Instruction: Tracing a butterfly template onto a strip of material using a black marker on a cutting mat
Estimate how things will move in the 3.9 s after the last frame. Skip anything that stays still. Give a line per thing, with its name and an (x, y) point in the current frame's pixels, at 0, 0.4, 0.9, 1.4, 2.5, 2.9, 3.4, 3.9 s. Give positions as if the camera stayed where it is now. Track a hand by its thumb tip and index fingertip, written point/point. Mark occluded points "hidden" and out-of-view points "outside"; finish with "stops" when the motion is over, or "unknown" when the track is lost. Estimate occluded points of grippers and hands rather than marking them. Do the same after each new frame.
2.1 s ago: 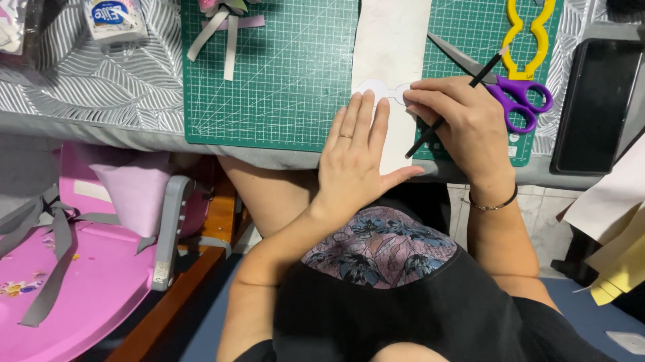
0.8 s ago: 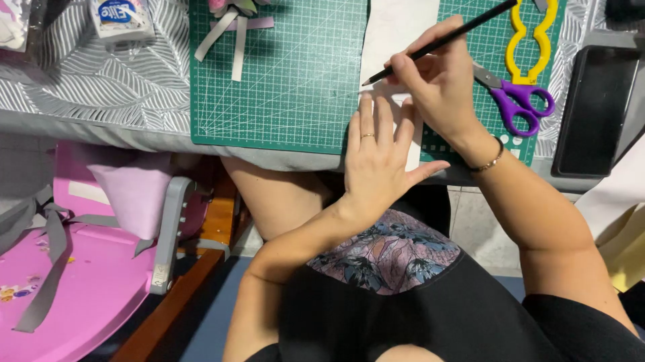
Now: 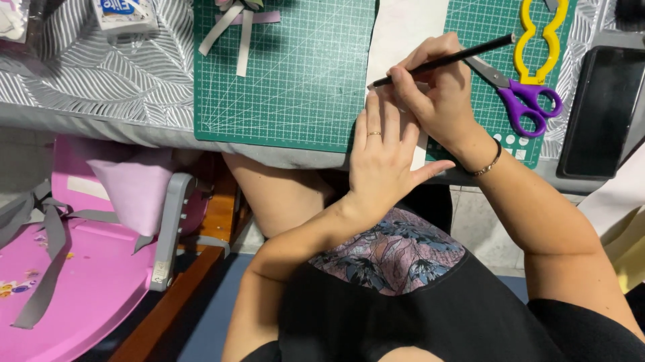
black pencil: (441, 61) (449, 59) (445, 65) (462, 71) (494, 77) (509, 79) (542, 76) (515, 77)
left hand: (457, 164)/(406, 111) (456, 163)/(407, 110) (450, 158)/(401, 114) (456, 162)/(405, 125) (455, 162)/(416, 101) stops
right hand: (396, 66)/(414, 64) (403, 63)/(421, 60) (410, 64)/(425, 63) (420, 69)/(435, 69) (451, 69)/(469, 72) (465, 68)/(482, 74) (501, 61)/(510, 59) (449, 80)/(470, 80)

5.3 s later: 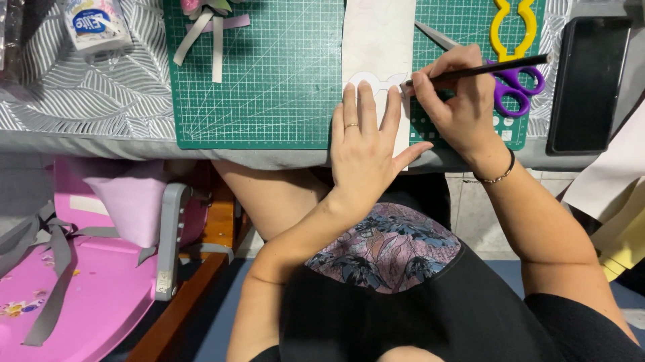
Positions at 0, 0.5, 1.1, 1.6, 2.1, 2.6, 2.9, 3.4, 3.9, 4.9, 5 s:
black pencil: (476, 70) (477, 74) (455, 66) (457, 66) (459, 66) (471, 65) (477, 65) (502, 65) (414, 110) (458, 75) (457, 78)
left hand: (433, 144)/(393, 89) (432, 145)/(392, 89) (435, 149)/(395, 88) (434, 148)/(394, 88) (435, 151)/(391, 99) (429, 141)/(386, 90) (428, 139)/(386, 89) (425, 136)/(386, 90) (362, 95)/(380, 89) (369, 88)/(379, 87) (367, 87)/(378, 87)
right hand: (417, 73)/(437, 72) (422, 80)/(441, 81) (396, 76)/(415, 72) (402, 74)/(421, 73) (401, 80)/(422, 78) (409, 81)/(429, 79) (418, 77)/(437, 79) (436, 71)/(456, 70) (405, 90)/(400, 89) (401, 76)/(422, 70) (400, 77)/(422, 74)

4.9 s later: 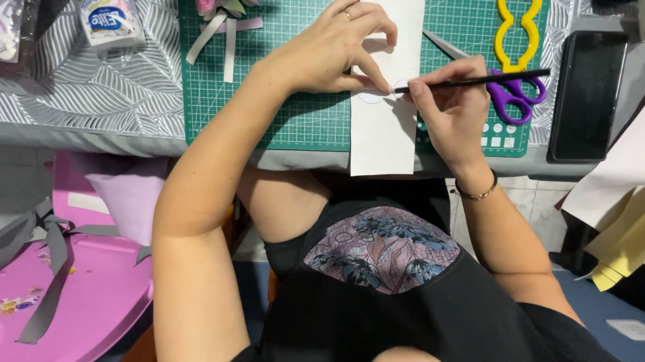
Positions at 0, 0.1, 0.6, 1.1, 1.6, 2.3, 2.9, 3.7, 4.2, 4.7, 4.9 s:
black pencil: (471, 81) (470, 85) (456, 89) (427, 84) (415, 87) (525, 111) (492, 148) (487, 135) (495, 122) (435, 97) (452, 100)
small white paper template: (383, 93) (383, 93) (379, 94) (369, 93) (377, 90) (392, 86) (401, 75) (440, 112) (440, 97) (384, 96) (387, 97)
long white strip of material: (395, 65) (395, 65) (395, 65) (395, 65) (395, 65) (395, 65) (395, 65) (386, 65) (382, 61) (388, 60) (388, 60)
left hand: (381, 92)/(391, 92) (379, 92)/(390, 92) (377, 91)/(389, 92) (373, 90)/(377, 88) (367, 88)/(371, 89) (392, 83)/(388, 67) (412, 103)/(408, 85) (372, 23)/outside outside/(347, 5) (376, 123)/(375, 97) (388, 147)/(385, 108)
right hand: (414, 81)/(435, 76) (414, 82)/(435, 80) (403, 87)/(423, 87) (375, 90)/(394, 86) (365, 87)/(382, 86) (470, 94)/(498, 97) (473, 109)/(465, 92) (454, 113)/(461, 105) (454, 92)/(456, 91) (397, 90)/(395, 86) (403, 105)/(409, 86)

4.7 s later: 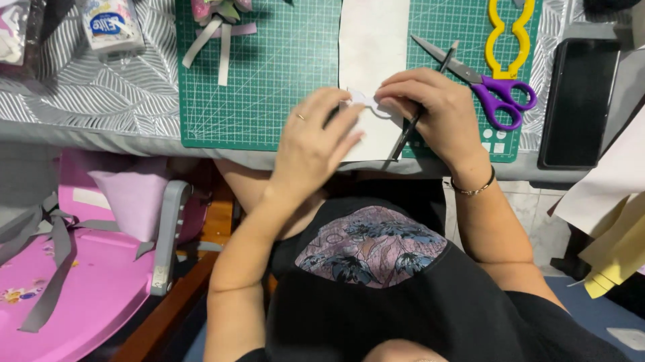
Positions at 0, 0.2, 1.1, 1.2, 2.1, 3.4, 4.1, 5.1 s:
black pencil: (420, 106) (437, 109) (436, 116) (436, 116) (444, 116) (480, 84) (466, 93) (468, 103)
left hand: (364, 130)/(362, 104) (376, 153)/(372, 115) (379, 152)/(368, 114) (380, 152)/(371, 114) (381, 152)/(371, 113) (393, 144)/(391, 107) (390, 147)/(393, 106) (387, 145)/(395, 104)
right hand: (383, 98)/(381, 94) (390, 113)/(395, 94) (398, 104)/(394, 107) (398, 104)/(394, 106) (403, 100)/(402, 103) (432, 83)/(441, 79) (417, 91)/(433, 90) (420, 96)/(435, 97)

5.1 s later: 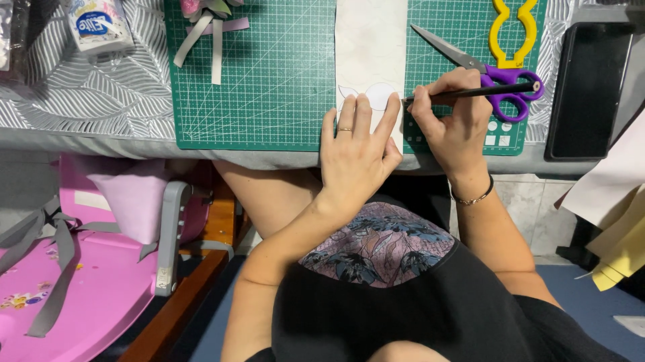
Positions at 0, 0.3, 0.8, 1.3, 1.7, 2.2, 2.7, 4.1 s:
black pencil: (472, 93) (468, 90) (468, 84) (446, 73) (423, 73) (411, 73) (394, 63) (389, 64)
small white paper template: (369, 97) (369, 96) (369, 97) (369, 96) (362, 98) (358, 98) (355, 95) (353, 98)
left hand: (386, 138)/(394, 95) (388, 141)/(392, 96) (391, 145)/(390, 97) (393, 147)/(385, 103) (391, 149)/(377, 127) (392, 150)/(377, 125) (394, 152)/(379, 131) (397, 155)/(382, 136)
right hand: (421, 86)/(437, 87) (416, 87)/(432, 86) (417, 81)/(434, 79) (398, 74)/(411, 71) (374, 81)/(389, 75) (364, 84)/(380, 78) (349, 77)/(364, 69) (342, 79)/(358, 74)

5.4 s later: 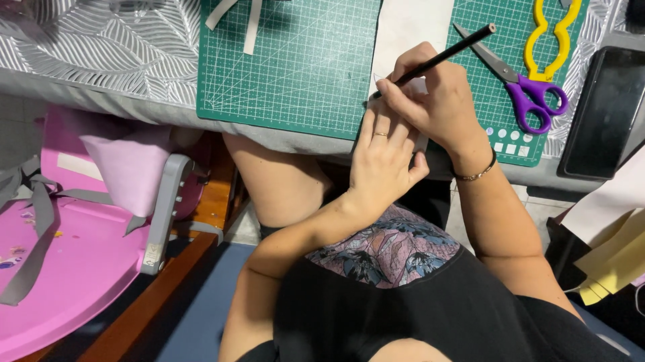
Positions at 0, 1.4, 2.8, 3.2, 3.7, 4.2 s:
black pencil: (431, 63) (520, 86) (462, 85) (457, 85) (446, 86) (438, 86)
small white paper template: hidden (408, 89) (393, 90) (388, 89) (383, 91) (380, 89)
left hand: (421, 153)/(409, 128) (406, 95)/(407, 93) (399, 93)/(409, 88) (396, 91)/(407, 88) (392, 90)/(394, 87) (390, 88)/(387, 88)
right hand: (381, 81)/(396, 73) (460, 79)/(477, 85) (410, 84)/(427, 82) (405, 83)/(420, 82) (393, 89)/(410, 83) (384, 95)/(399, 85)

